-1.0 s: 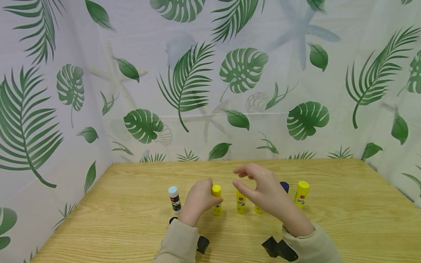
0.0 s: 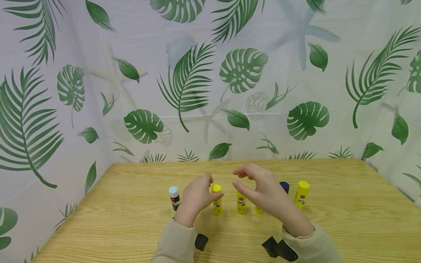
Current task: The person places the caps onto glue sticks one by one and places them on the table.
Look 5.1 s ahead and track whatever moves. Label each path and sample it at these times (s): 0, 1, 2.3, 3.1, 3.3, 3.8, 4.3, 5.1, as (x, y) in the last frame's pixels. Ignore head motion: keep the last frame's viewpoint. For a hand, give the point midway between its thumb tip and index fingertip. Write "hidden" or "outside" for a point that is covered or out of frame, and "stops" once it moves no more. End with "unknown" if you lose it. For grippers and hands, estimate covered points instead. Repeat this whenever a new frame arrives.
black glue stick: (175, 199) (175, 199) (175, 199) (176, 200) (176, 200) (175, 196) (166, 185) (149, 180)
left hand: (224, 185) (213, 181) (189, 180) (187, 189) (186, 189) (185, 187) (176, 179) (161, 174)
right hand: (238, 175) (236, 176) (235, 176) (235, 176) (235, 177) (234, 177) (228, 181) (198, 176)

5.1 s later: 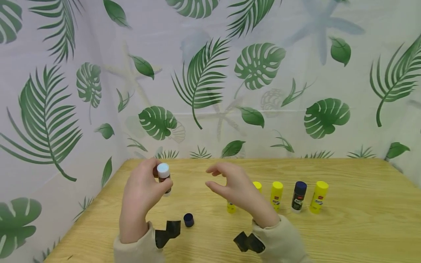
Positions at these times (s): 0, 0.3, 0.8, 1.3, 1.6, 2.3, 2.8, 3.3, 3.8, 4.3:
black glue stick: (165, 179) (165, 180) (166, 181) (167, 180) (168, 181) (172, 183) (174, 183) (174, 183) (187, 181) (197, 182)
dark blue glue stick cap: (189, 220) (189, 220) (189, 220) (188, 221) (189, 223) (194, 228) (195, 220) (202, 198) (209, 184) (210, 179)
left hand: (177, 173) (177, 172) (178, 171) (179, 170) (180, 171) (183, 175) (185, 176) (187, 175) (198, 179) (206, 182)
right hand: (213, 175) (204, 184) (194, 205) (195, 215) (195, 217) (200, 221) (200, 215) (204, 192) (212, 178) (215, 176)

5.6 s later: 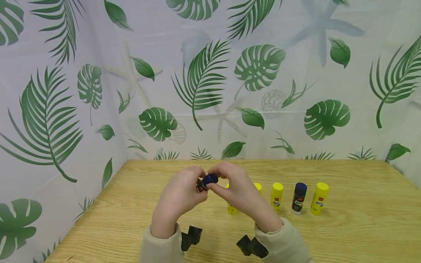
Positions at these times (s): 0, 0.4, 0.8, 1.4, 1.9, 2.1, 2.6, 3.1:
black glue stick: (202, 186) (200, 183) (202, 182) (205, 180) (203, 187) (204, 190) (205, 198) hidden
dark blue glue stick cap: (210, 180) (211, 179) (213, 177) (215, 174) (205, 179) (202, 181) (203, 187) hidden
right hand: (214, 177) (216, 175) (219, 173) (222, 170) (240, 172) (244, 173) (242, 175) unknown

